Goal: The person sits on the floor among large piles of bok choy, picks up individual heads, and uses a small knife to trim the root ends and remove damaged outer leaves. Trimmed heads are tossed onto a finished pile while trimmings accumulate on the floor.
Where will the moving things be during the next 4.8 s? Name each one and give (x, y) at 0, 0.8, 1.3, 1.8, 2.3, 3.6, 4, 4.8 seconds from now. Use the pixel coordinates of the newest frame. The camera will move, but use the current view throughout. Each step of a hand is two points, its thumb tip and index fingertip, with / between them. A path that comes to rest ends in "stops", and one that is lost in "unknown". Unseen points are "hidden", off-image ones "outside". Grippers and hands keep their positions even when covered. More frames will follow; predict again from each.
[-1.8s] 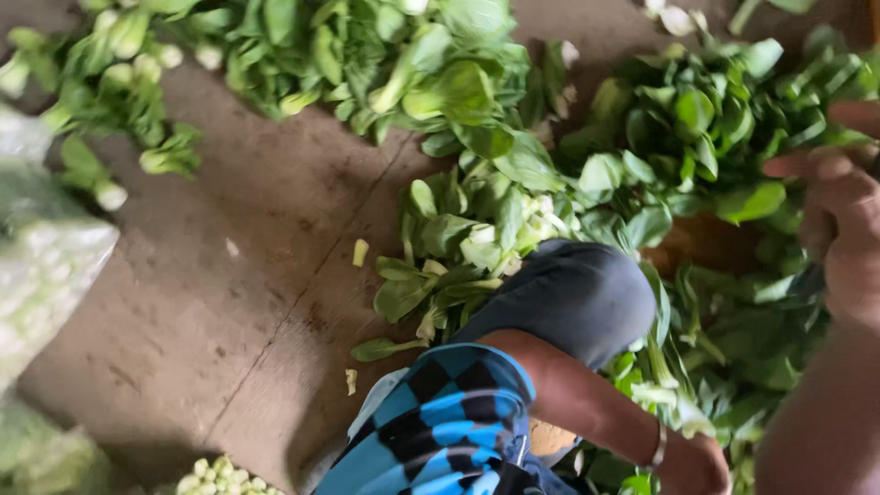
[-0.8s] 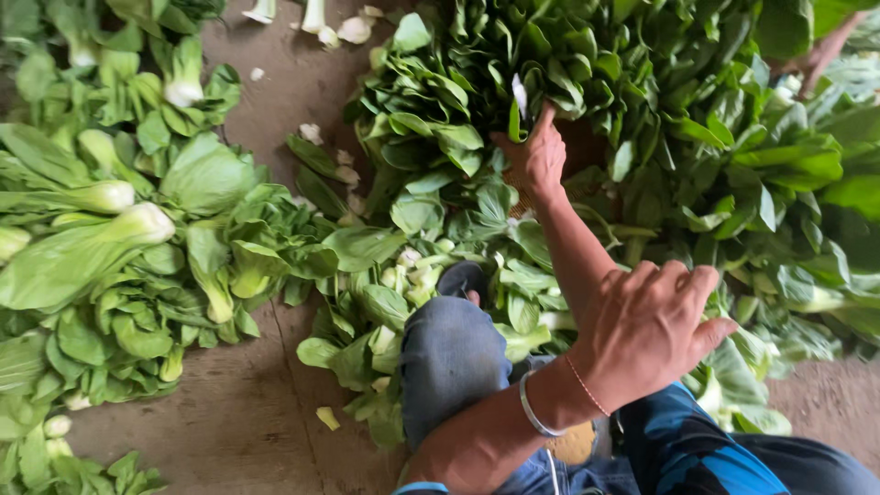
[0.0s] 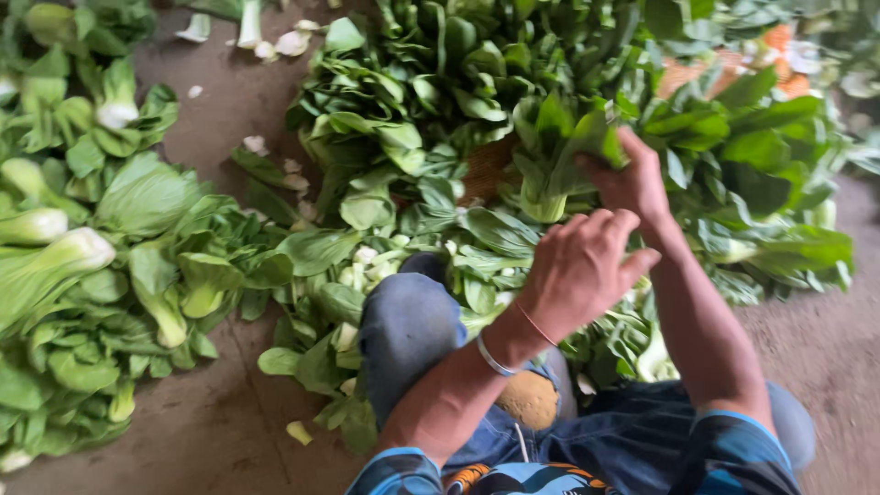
small knife with black handle: hidden (871, 316) (731, 295) (728, 338) (847, 310) (784, 321) (837, 313) (763, 308)
bok choy head: (564, 158) (636, 277) (677, 369) (651, 373) (661, 366) (663, 368) (639, 382) (667, 338)
left hand: (642, 257)/(624, 238) (637, 250)/(583, 172) (658, 294)/(674, 272) (649, 326)/(661, 270) (640, 287)/(679, 284) (665, 347)/(671, 275) (644, 337)/(676, 321) (658, 346)/(662, 276)
right hand: (581, 159)/(589, 140) (735, 337)/(752, 283) (699, 347)/(695, 270) (671, 350)/(724, 295) (845, 327)/(765, 306) (723, 366)/(802, 308) (777, 316)/(806, 283) (786, 337)/(809, 336)

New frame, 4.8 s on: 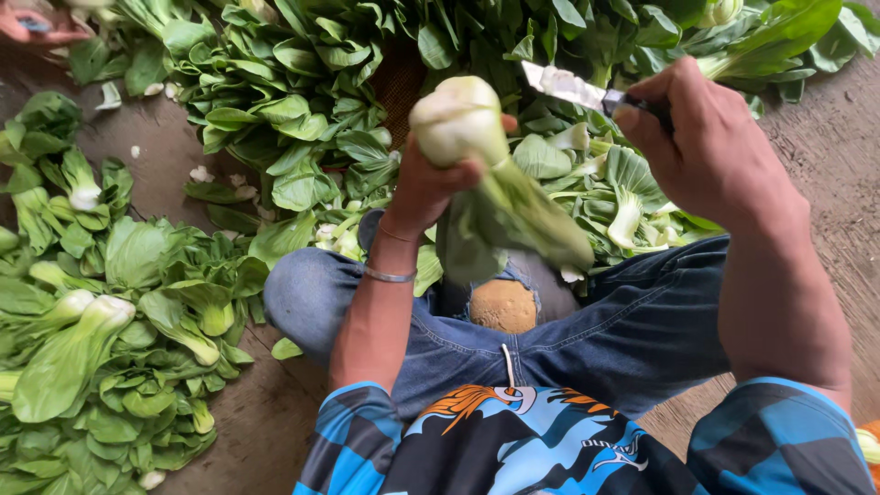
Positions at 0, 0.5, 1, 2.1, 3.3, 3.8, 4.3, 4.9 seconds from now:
small knife with black handle: (591, 95) (520, 185) (519, 198) (587, 131) (598, 58) (609, 51) (568, 15) outside
bok choy head: (478, 165) (494, 160) (497, 171) (502, 200) (476, 127) outside hidden hidden
left hand: (479, 178)/(493, 111) (529, 207)/(508, 124) (523, 210)/(503, 132) (527, 223)/(491, 136) (470, 65)/(490, 51) (67, 276)/(46, 275) (266, 143)/(222, 127) (307, 70)/(292, 53)
right hand: (621, 113)/(649, 101) (552, 204)/(564, 167) (557, 206)/(568, 178) (608, 150)/(631, 128) (574, 96)/(567, 71) (573, 78)/(580, 33) (588, 55)/(588, 37) outside

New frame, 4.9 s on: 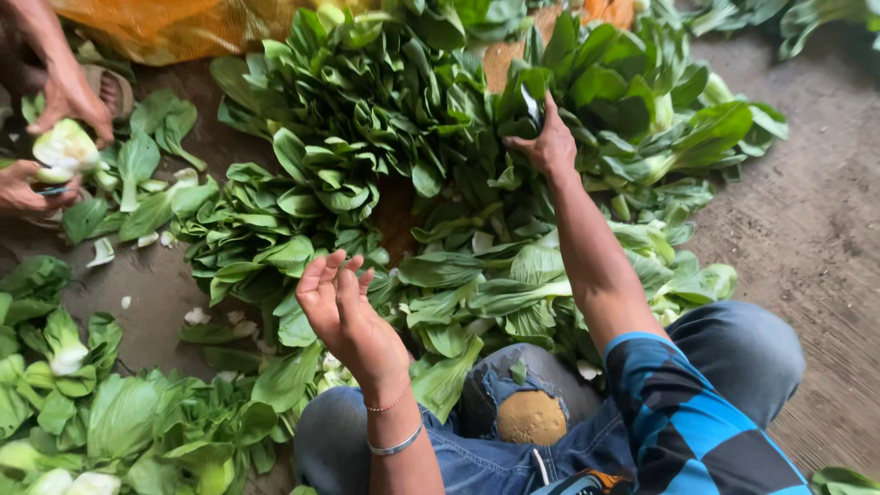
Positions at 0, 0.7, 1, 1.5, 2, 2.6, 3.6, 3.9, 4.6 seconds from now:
small knife with black handle: (532, 110) (568, 180) (646, 198) (545, 349) (590, 280) (607, 194) (556, 274) (548, 267) (531, 271)
bok choy head: (523, 94) (536, 154) (592, 190) (554, 297) (546, 301) (580, 240) (520, 329) (528, 322) (465, 306)
left hand: (344, 273)/(326, 257) (388, 252)/(375, 238) (390, 269)/(377, 255) (401, 310)/(387, 297) (399, 310)/(379, 293) (442, 299)/(423, 277) (530, 341)/(474, 268) (444, 315)/(465, 294) (493, 321)/(461, 265)
right hand: (506, 143)/(551, 88) (547, 182)/(550, 177) (609, 202)/(615, 194) (564, 369)/(554, 338) (606, 303)/(613, 254) (619, 232)/(614, 209) (535, 326)/(507, 259) (549, 313)/(509, 267) (501, 307)/(494, 269)

